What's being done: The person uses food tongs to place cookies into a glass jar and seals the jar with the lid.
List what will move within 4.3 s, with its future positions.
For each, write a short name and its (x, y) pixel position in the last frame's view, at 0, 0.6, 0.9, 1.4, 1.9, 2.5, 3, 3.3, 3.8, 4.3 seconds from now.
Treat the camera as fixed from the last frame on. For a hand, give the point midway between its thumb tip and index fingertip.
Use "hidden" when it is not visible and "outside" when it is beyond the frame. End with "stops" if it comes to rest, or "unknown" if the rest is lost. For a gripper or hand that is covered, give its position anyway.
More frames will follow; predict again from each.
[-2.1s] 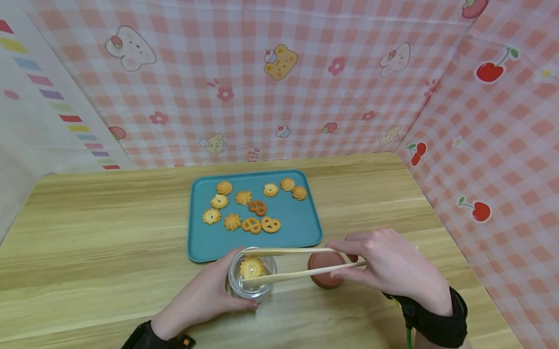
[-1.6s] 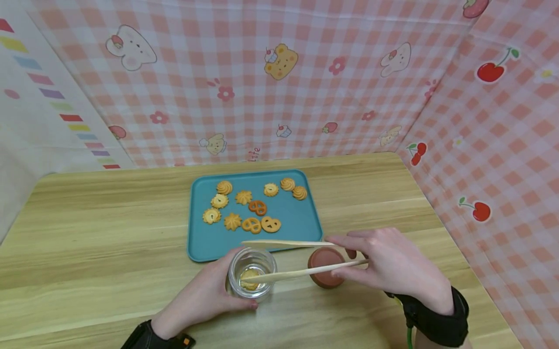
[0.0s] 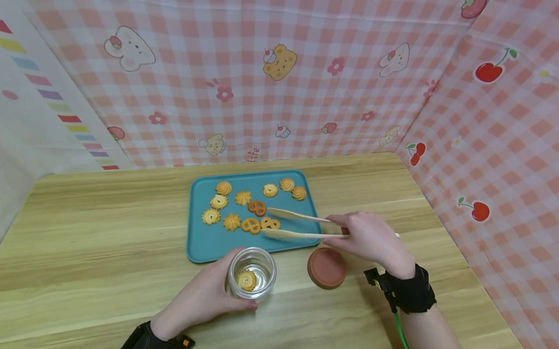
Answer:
wooden food tongs: (318, 235) (318, 232) (318, 231) (318, 230) (317, 232) (310, 247) (309, 267) stops
round golden cookie with holes: (270, 225) (271, 223) (271, 221) (272, 220) (267, 218) (256, 237) (253, 262) (252, 266) (252, 267) (256, 282)
right hand: (321, 229) (321, 228) (321, 229) (324, 229) (328, 230) (332, 243) (329, 256) (326, 257) (325, 259) (325, 253)

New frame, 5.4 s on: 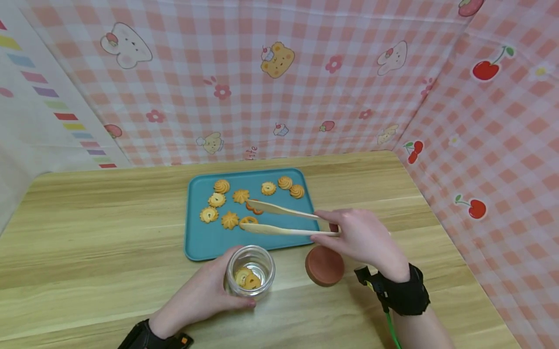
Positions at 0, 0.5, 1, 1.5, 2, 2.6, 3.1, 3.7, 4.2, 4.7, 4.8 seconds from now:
wooden food tongs: (301, 232) (299, 233) (298, 233) (297, 232) (298, 231) (301, 230) (302, 231) (302, 252) (300, 261) stops
golden pretzel cookie: (249, 223) (249, 223) (249, 223) (248, 223) (250, 223) (249, 219) (248, 221) (248, 248) (247, 261) (255, 266) (255, 266)
right hand: (309, 226) (301, 229) (300, 229) (300, 229) (301, 228) (307, 228) (316, 227) (323, 243) (321, 254) stops

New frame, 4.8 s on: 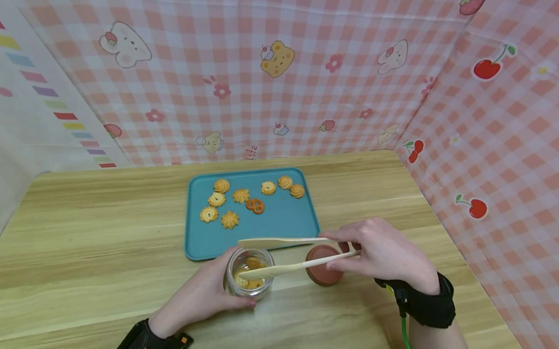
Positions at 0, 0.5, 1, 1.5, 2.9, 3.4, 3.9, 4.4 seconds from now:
wooden food tongs: (301, 265) (302, 254) (308, 233) (309, 226) (302, 220) stops
right hand: (319, 251) (320, 243) (322, 228) (312, 222) (304, 223) (304, 223) (307, 219) (314, 218)

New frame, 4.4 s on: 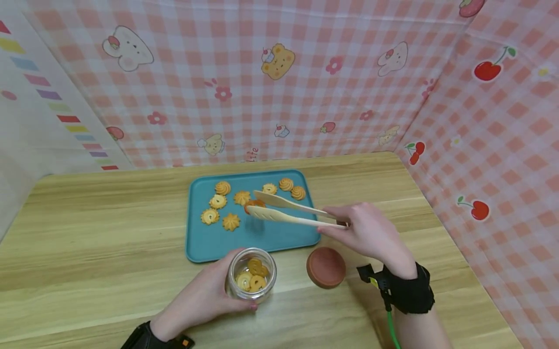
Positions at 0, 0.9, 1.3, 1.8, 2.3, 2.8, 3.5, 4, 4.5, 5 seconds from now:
wooden food tongs: (307, 222) (305, 251) (304, 259) (305, 264) (312, 248) (336, 208) (336, 211) (333, 214) (327, 215) (313, 228)
dark orange pretzel cookie: (254, 207) (249, 246) (250, 259) (251, 265) (245, 278) stops
golden swirl cookie: (298, 193) (298, 193) (298, 193) (298, 193) (298, 193) (298, 193) (298, 193) (292, 199) (282, 198) (265, 213)
right hand: (315, 220) (326, 242) (325, 248) (325, 252) (329, 237) (340, 206) (336, 209) (332, 216) (330, 214) (327, 227)

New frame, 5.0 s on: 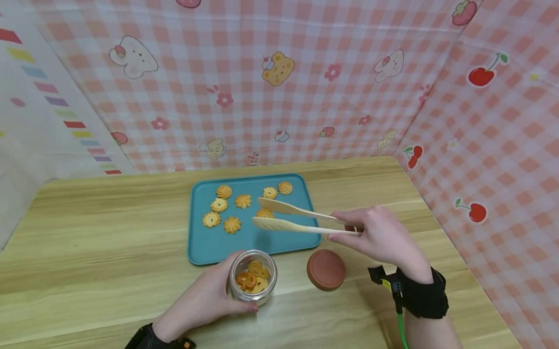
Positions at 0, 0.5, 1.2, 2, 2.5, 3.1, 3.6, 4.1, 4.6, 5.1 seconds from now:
wooden food tongs: (313, 230) (305, 251) (302, 267) (321, 213) (331, 209) (324, 205) (326, 203) (312, 217) (303, 253) (303, 265)
golden swirl cookie: (266, 215) (254, 243) (253, 266) (261, 281) stops
golden swirl cookie: (285, 187) (285, 187) (285, 187) (285, 187) (285, 187) (285, 185) (286, 183) (264, 199) (250, 251) (251, 266)
right hand: (326, 228) (325, 243) (322, 257) (328, 212) (331, 205) (321, 204) (325, 202) (321, 215) (321, 244) (321, 253)

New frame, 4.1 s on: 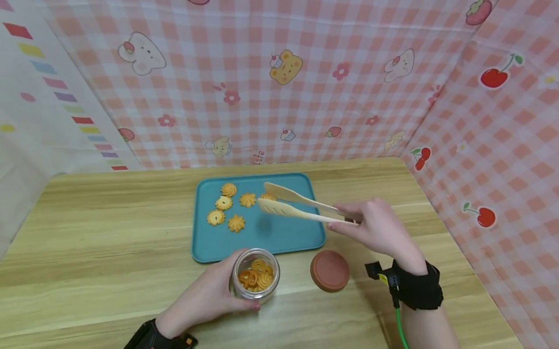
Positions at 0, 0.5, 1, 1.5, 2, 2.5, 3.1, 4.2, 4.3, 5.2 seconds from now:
wooden food tongs: (317, 217) (308, 254) (307, 266) (311, 230) (324, 213) (316, 211) (314, 210) (313, 222) (311, 229) (307, 269)
golden swirl cookie: (269, 199) (254, 250) (255, 266) (252, 277) (252, 277) (252, 277) (252, 277) (252, 277) (252, 277) hidden
pale scalloped round cookie: (275, 192) (275, 192) (275, 192) (275, 192) (275, 192) (275, 192) (274, 191) (262, 206) (258, 216) (254, 269)
right hand: (326, 216) (326, 245) (326, 254) (324, 226) (326, 208) (316, 208) (312, 207) (322, 221) (325, 226) (326, 255)

